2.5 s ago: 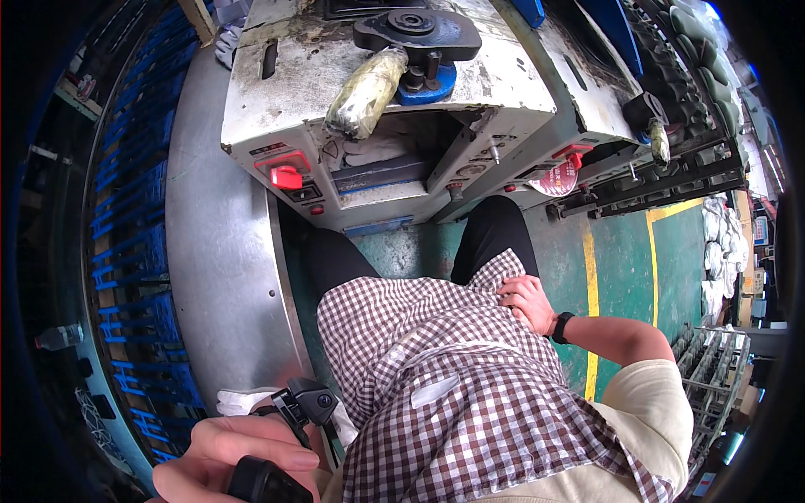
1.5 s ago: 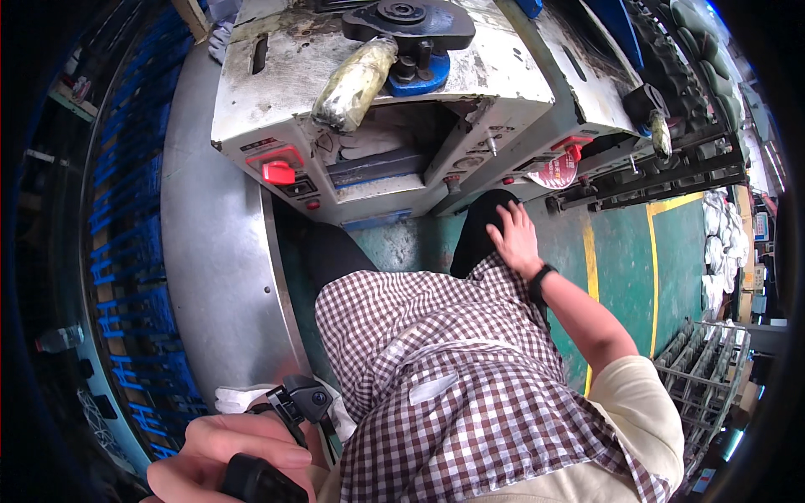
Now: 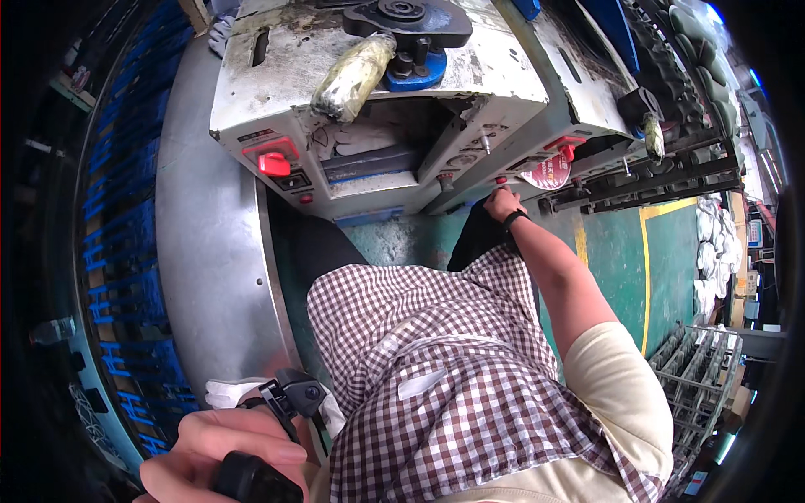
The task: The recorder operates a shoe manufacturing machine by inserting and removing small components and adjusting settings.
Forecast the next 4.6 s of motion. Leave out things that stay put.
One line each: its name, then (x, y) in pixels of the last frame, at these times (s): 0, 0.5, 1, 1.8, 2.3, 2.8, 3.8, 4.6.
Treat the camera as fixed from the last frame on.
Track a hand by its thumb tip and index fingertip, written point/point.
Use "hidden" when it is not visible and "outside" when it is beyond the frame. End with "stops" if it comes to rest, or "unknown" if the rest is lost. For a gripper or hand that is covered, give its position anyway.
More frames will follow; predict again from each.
right hand: (488, 203)/(490, 199) (503, 224)/(499, 205) (534, 293)/(532, 285) (521, 349)/(528, 319) (522, 324)/(523, 309) (723, 265)/(729, 326) (497, 276)/(498, 257) (535, 358)/(529, 331)

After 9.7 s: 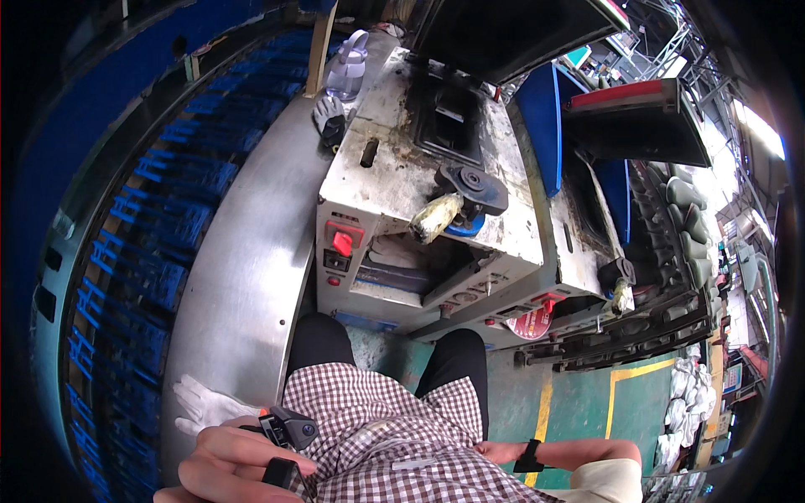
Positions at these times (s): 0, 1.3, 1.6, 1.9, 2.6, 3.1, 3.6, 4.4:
right hand: (469, 459)/(472, 460) (467, 449)/(469, 441) stops

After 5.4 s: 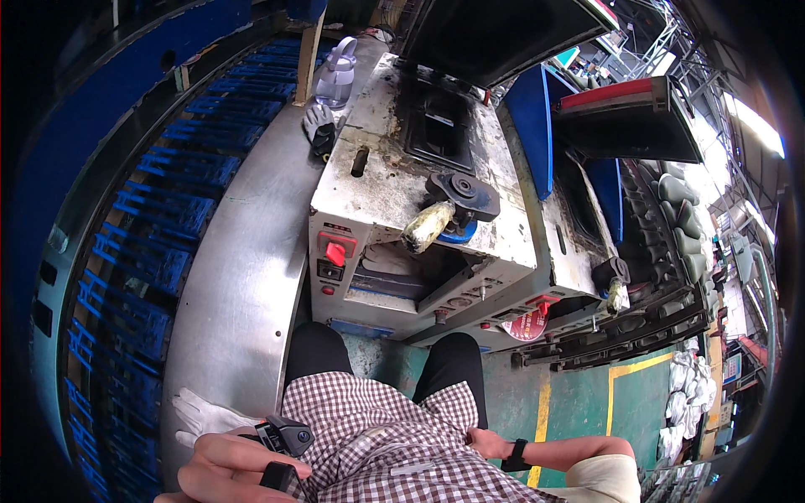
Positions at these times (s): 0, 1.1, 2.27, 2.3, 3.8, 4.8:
right hand: (460, 450)/(468, 441) (461, 447)/(467, 440) (456, 442)/(468, 452) (457, 442)/(469, 451) (452, 443)/(472, 456) (445, 439)/(459, 455)

